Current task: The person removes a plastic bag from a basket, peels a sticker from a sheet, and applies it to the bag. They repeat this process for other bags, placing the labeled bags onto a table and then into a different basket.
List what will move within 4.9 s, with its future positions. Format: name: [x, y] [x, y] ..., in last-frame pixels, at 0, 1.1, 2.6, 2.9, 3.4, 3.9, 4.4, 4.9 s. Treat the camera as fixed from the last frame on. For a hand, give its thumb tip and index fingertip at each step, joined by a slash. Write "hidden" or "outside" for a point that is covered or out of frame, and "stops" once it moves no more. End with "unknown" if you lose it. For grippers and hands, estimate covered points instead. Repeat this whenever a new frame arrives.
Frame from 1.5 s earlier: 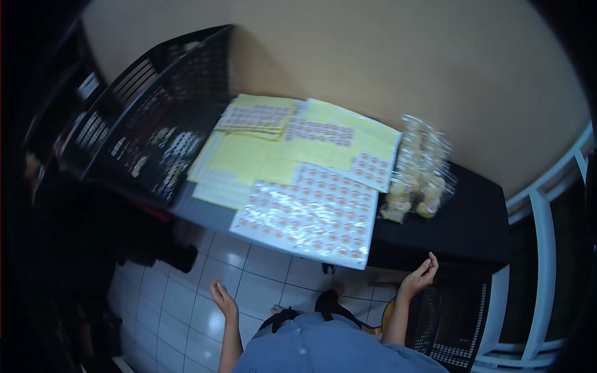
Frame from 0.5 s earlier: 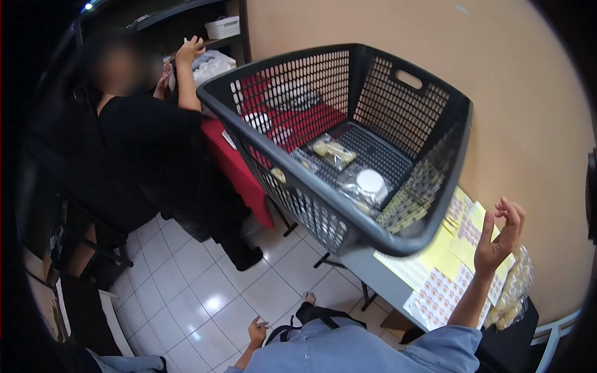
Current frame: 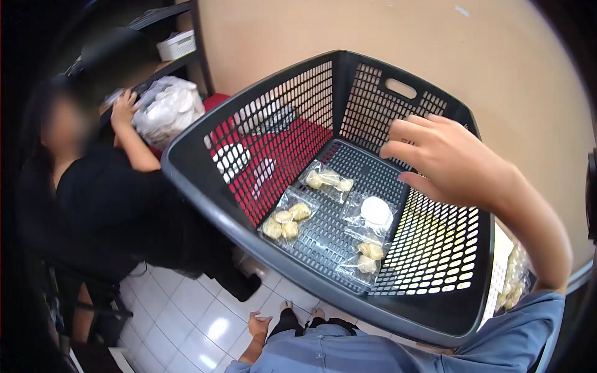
clear zip bag of pale snacks: [285, 221] [289, 232] [270, 242] [304, 180] [546, 171] [481, 344] [494, 323] [513, 314]
left hand: [271, 319]/[258, 314] [244, 291]/[248, 290] [268, 306]/[266, 297] [274, 288]/[272, 279] [312, 312]/[310, 302] [449, 344]/[454, 333] [498, 316]/[500, 310] [518, 306]/[519, 303]
right hand: [409, 170]/[398, 150] [304, 213]/[306, 200] [269, 226]/[278, 243] [312, 185]/[324, 169] [549, 191]/[557, 166] [482, 352]/[503, 326] [504, 321]/[511, 307] [521, 308]/[523, 305]

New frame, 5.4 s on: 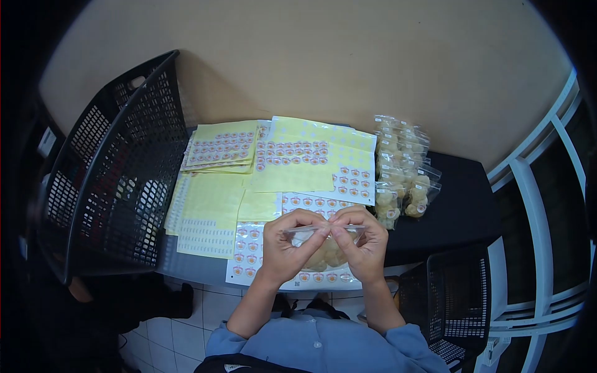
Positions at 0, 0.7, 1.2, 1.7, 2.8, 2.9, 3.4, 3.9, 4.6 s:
clear zip bag of pale snacks: [326, 252] [300, 250] [296, 247] [297, 247] [278, 238] [280, 240] [274, 225] [211, 197] [196, 174]
left hand: [325, 231]/[323, 225] [300, 226]/[298, 221] [292, 229]/[288, 225] [291, 228]/[287, 224] [280, 227]/[278, 224] [282, 226]/[280, 223] [269, 219]/[272, 207] [213, 209]/[201, 189] [188, 172]/[207, 166]
right hand: [333, 230]/[336, 226] [314, 226]/[316, 219] [311, 227]/[313, 223] [318, 224]/[317, 218] [292, 226]/[293, 227] [293, 225]/[295, 228] [286, 212]/[288, 214] [362, 165]/[365, 146] [291, 168]/[290, 163]

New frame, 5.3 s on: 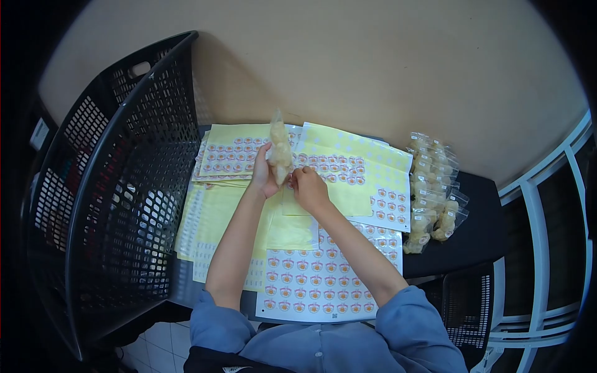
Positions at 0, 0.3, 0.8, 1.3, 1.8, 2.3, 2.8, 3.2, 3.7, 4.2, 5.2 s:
clear zip bag of pale snacks: [279, 151] [289, 154] [290, 158] [315, 161] [334, 217] [330, 234] [341, 234] [338, 239] [325, 248] [298, 266] [207, 270]
round pink logo sticker: hidden hidden hidden [369, 200] [352, 226] [344, 246] [341, 243] [336, 248] [326, 256] [300, 270] [202, 270]
left hand: [270, 143]/[288, 151] [278, 140]/[296, 146] [280, 144]/[294, 151] [312, 167]/[307, 159] [342, 239]/[323, 201] [345, 252]/[322, 217] [344, 248]/[328, 218] [340, 257]/[321, 226] [319, 243]/[308, 222] [301, 270]/[281, 239] [206, 278]/[199, 251]
right hand: [294, 182]/[296, 178] [297, 186]/[295, 180] [298, 193]/[295, 188] [367, 201]/[375, 204] [368, 224]/[366, 209] [356, 242]/[358, 228] [351, 244]/[375, 209] [346, 242]/[404, 190] [335, 263]/[374, 199] [308, 265]/[347, 205] [240, 260]/[242, 240]

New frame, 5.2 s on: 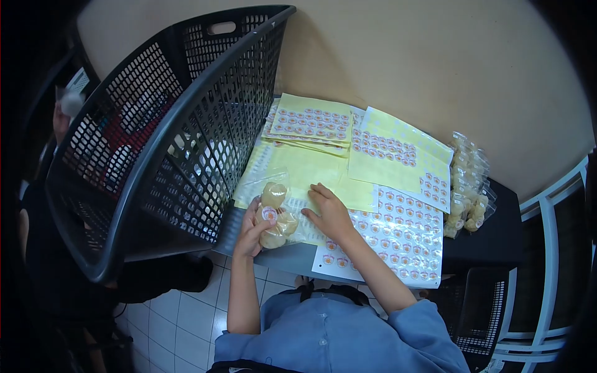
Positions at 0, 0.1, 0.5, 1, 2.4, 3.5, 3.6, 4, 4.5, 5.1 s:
clear zip bag of pale snacks: [274, 214] [274, 216] [275, 213] [281, 213] [470, 226] [481, 223] [484, 225] [495, 232] [489, 237] [479, 227]
round pink logo sticker: [269, 214] [268, 215] [269, 211] [276, 211] hidden hidden hidden hidden [489, 244] [479, 232]
small white label: hidden hidden hidden [307, 202] [491, 213] hidden hidden hidden [494, 221] [484, 215]
left hand: [274, 221]/[267, 196] [273, 222]/[269, 197] [271, 217]/[270, 198] [279, 216]/[273, 197] [468, 237]/[476, 203] [472, 232]/[476, 200] [476, 233]/[480, 202] [485, 239]/[490, 211] [490, 242]/[487, 216] [486, 236]/[485, 209]
right hand: [306, 211]/[312, 193] [306, 212]/[312, 193] [306, 208]/[308, 197] [309, 204]/[311, 200] [483, 214]/[499, 186] [482, 207]/[501, 181] [485, 210]/[503, 185] [495, 220]/[511, 197] [477, 253]/[481, 237] [473, 236]/[480, 232]

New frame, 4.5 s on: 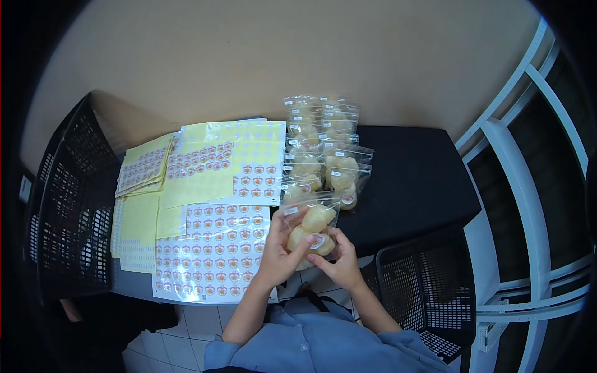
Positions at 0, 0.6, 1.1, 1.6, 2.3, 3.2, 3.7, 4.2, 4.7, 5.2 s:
clear zip bag of pale snacks: [312, 230] [346, 204] [347, 205] [347, 205] [345, 210] [438, 277] [402, 304] stops
round pink logo sticker: [316, 242] [347, 211] [348, 212] [348, 212] [347, 212] [427, 283] hidden hidden hidden hidden
small white label: [291, 211] [336, 189] [337, 190] [337, 190] [333, 190] hidden hidden hidden hidden hidden
bunch of labeled snack bags: [298, 189] [298, 189] [298, 189] [298, 189] [303, 208] [417, 245] [395, 286] stops
bunch of labeled snack bags: [304, 159] [304, 159] [304, 159] [304, 159] [304, 159] [304, 159] [304, 159] [304, 159] [306, 178] [338, 202]
bunch of labeled snack bags: [346, 157] [346, 157] [346, 157] [346, 157] [346, 157] [346, 157] [346, 157] [346, 157] [347, 175] [374, 201]
left hand: [313, 239]/[294, 201] [309, 230]/[287, 192] [289, 224]/[274, 197] [320, 293]/[342, 273] [304, 189]/[304, 171] [430, 228]/[429, 223] [422, 274]/[430, 256] [320, 156]/[320, 130] [309, 154]/[309, 150] [350, 167]/[348, 163]
right hand: [308, 256]/[318, 228] [342, 218]/[356, 208] [364, 224]/[379, 211] [335, 278]/[343, 253] [358, 203]/[355, 184] [437, 289]/[447, 285] [422, 309]/[436, 303] [372, 169]/[378, 147] [350, 165]/[349, 149] [386, 192]/[394, 188]

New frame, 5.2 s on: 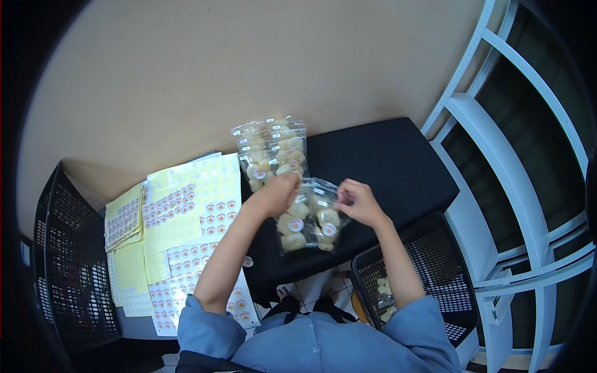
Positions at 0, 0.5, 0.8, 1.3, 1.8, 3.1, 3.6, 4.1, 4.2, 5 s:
bunch of labeled snack bags: [293, 227] [401, 303] [398, 286] hidden hidden hidden hidden hidden hidden hidden
bunch of labeled snack bags: [326, 220] [413, 309] [407, 307] hidden hidden hidden hidden hidden hidden hidden
labeled zip bag of pale snacks: [250, 135] [250, 135] [250, 135] [250, 135] [250, 135] [250, 135] [256, 144] [264, 159] [265, 161] [363, 191]
bunch of labeled snack bags: [287, 136] [287, 136] [287, 136] [287, 136] [287, 136] [287, 136] [287, 147] [291, 150] [298, 150] [421, 287]
left hand: [298, 190]/[296, 186] [409, 287]/[412, 281] [407, 252]/[414, 239] [258, 152]/[256, 135] [265, 155]/[264, 153] [369, 205]/[373, 194] [252, 139]/[246, 124] [254, 140]/[251, 136] [252, 140]/[252, 137] [360, 165]/[357, 163]
right hand: [340, 207]/[347, 202] [422, 307]/[425, 300] [409, 270]/[413, 260] [289, 154]/[283, 138] [297, 154]/[297, 150] [384, 213]/[387, 204] [291, 136]/[288, 123] [300, 135]/[302, 132] [313, 138]/[315, 136] [435, 291]/[436, 292]

